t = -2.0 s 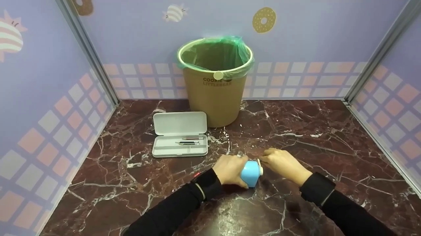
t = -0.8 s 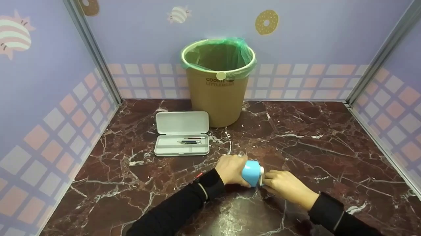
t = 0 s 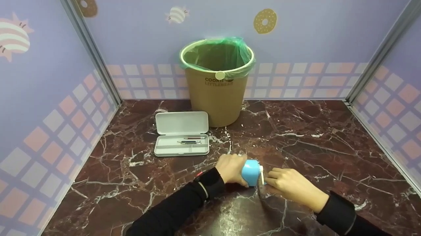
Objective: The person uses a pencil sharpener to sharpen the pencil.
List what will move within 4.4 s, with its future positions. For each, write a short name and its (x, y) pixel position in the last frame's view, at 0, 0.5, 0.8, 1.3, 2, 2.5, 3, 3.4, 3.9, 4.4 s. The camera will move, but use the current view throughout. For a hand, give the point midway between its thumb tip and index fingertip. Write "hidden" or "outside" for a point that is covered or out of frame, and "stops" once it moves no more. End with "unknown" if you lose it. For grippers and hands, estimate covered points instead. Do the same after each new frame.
right hand: (264, 183) (265, 173) (265, 167) (262, 154) (260, 156) (261, 163) (262, 177) (261, 184) stops

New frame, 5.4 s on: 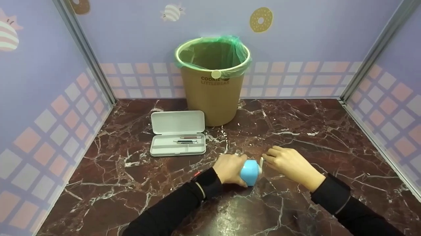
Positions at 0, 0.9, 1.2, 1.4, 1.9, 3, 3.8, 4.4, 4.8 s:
right hand: (263, 157) (256, 160) (259, 170) (258, 174) (259, 182) (264, 178) (265, 157) (262, 154) (260, 166)

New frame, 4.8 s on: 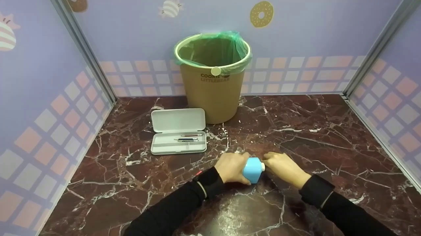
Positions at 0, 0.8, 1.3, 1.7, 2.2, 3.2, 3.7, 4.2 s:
right hand: (261, 163) (260, 175) (264, 181) (266, 168) (265, 155) (260, 164) (260, 176) (265, 181)

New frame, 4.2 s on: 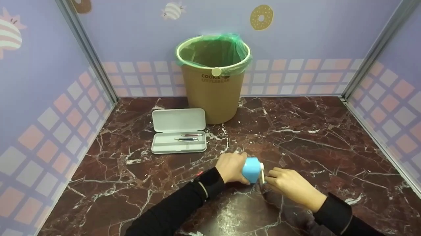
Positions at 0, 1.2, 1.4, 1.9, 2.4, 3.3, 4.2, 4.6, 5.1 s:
right hand: (264, 180) (259, 151) (259, 153) (260, 166) (261, 179) (263, 153) (259, 172) (260, 176) (254, 164)

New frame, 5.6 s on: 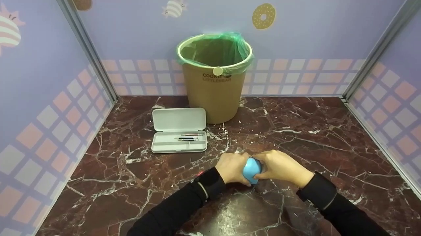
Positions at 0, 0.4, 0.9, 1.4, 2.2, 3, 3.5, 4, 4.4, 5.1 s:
yellow pencil: hidden hidden (231, 167) (232, 167) (231, 167) (230, 167) (230, 168) (229, 167) (228, 167) (212, 165)
left hand: (245, 171) (247, 168) (233, 165) (228, 166) (227, 165) (223, 165) (221, 165) (221, 166) (220, 165) (203, 164)

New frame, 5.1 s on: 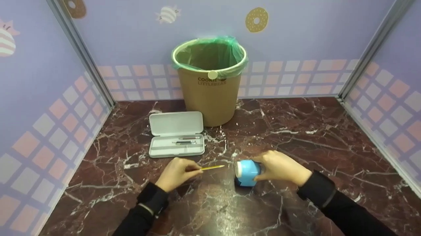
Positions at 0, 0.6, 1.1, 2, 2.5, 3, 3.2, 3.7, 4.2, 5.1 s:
yellow pencil: (209, 168) (217, 167) (230, 155) (239, 147) (244, 148) (243, 148) (239, 152) (230, 162) (227, 162) (221, 158)
left hand: (201, 167) (207, 167) (222, 160) (232, 153) (236, 155) (237, 159) (230, 158) (227, 160) (224, 161) (206, 159)
right hand: (251, 169) (248, 169) (248, 167) (246, 154) (239, 151) (238, 151) (240, 153) (238, 160) (238, 159) (236, 156)

